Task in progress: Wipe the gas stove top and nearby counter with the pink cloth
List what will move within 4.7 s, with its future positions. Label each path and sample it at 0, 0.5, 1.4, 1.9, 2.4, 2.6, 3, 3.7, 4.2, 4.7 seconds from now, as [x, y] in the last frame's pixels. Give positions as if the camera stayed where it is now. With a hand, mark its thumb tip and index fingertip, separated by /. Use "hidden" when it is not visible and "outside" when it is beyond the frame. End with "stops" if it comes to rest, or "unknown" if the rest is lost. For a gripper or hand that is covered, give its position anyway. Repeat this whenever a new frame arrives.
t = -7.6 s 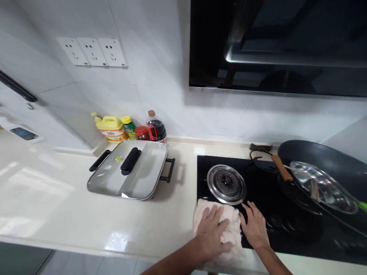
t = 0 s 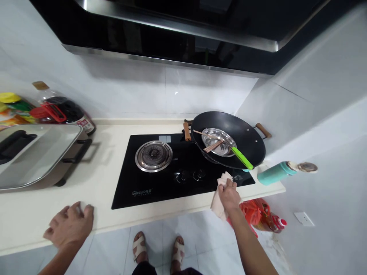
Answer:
pink cloth: [222, 196] [213, 191] [173, 169] [185, 156] [194, 165] [189, 155] [189, 158] [212, 178] [194, 161] [171, 172]
right hand: [223, 185]/[226, 180] [210, 180]/[211, 174] [169, 161]/[170, 158] [183, 164]/[181, 150] [194, 179]/[189, 163] [192, 170]/[184, 155] [192, 162]/[188, 162] [206, 166]/[207, 168] [185, 157]/[188, 156] [159, 180]/[161, 175]

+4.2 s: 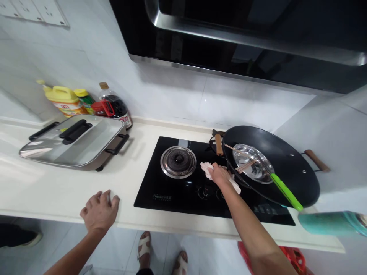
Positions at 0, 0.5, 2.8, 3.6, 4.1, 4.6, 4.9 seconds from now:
pink cloth: [219, 175] [194, 181] [257, 210] [237, 202] [239, 217] [166, 212] [192, 249]
right hand: [209, 168]/[212, 168] [180, 186]/[182, 181] [260, 209]/[262, 206] [240, 208]/[232, 198] [239, 216]/[238, 210] [166, 228]/[163, 215] [191, 244]/[186, 238]

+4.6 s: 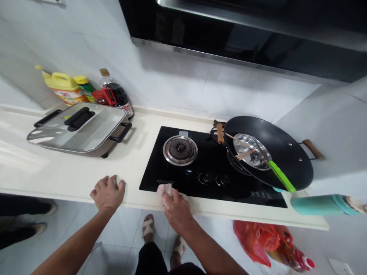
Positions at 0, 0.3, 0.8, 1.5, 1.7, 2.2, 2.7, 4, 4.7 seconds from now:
pink cloth: [169, 195] [193, 225] [244, 224] [175, 224] [187, 226] [199, 206] [197, 205] [136, 153] [151, 169]
left hand: [121, 180]/[116, 177] [121, 180]/[116, 177] [122, 180]/[117, 177] [121, 181]/[116, 177] [128, 187]/[123, 181] [206, 238]/[208, 210] [203, 223]/[212, 210] [142, 151]/[136, 140] [157, 177]/[163, 166]
right hand: [169, 208]/[166, 197] [193, 220]/[187, 216] [239, 218]/[244, 210] [170, 214]/[170, 201] [191, 215]/[188, 203] [206, 204]/[206, 198] [225, 199]/[223, 198] [200, 198]/[203, 195] [199, 195]/[202, 193]

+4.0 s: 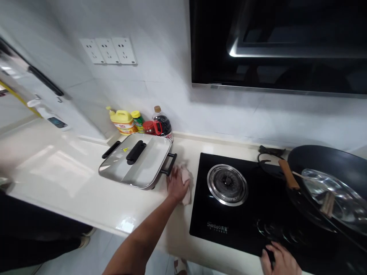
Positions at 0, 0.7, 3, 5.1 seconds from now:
pink cloth: [181, 182] [198, 202] [231, 159] [199, 169]
left hand: [187, 179]/[180, 167] [206, 214]/[211, 201] [241, 159]/[242, 153] [210, 165]/[212, 158]

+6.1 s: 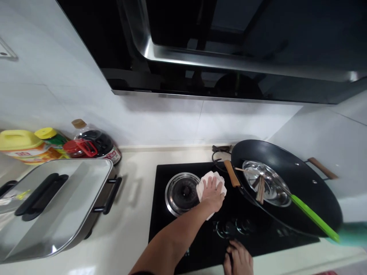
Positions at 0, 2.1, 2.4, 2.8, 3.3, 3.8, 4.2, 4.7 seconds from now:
pink cloth: [211, 191] [197, 172] [210, 189] [206, 223] [163, 235] [159, 242] [181, 249] [199, 229]
left hand: [224, 194]/[221, 183] [208, 173]/[207, 165] [222, 193]/[219, 181] [221, 235]/[220, 215] [171, 236]/[172, 218] [142, 244]/[147, 225] [95, 269]/[101, 249] [97, 269]/[101, 248]

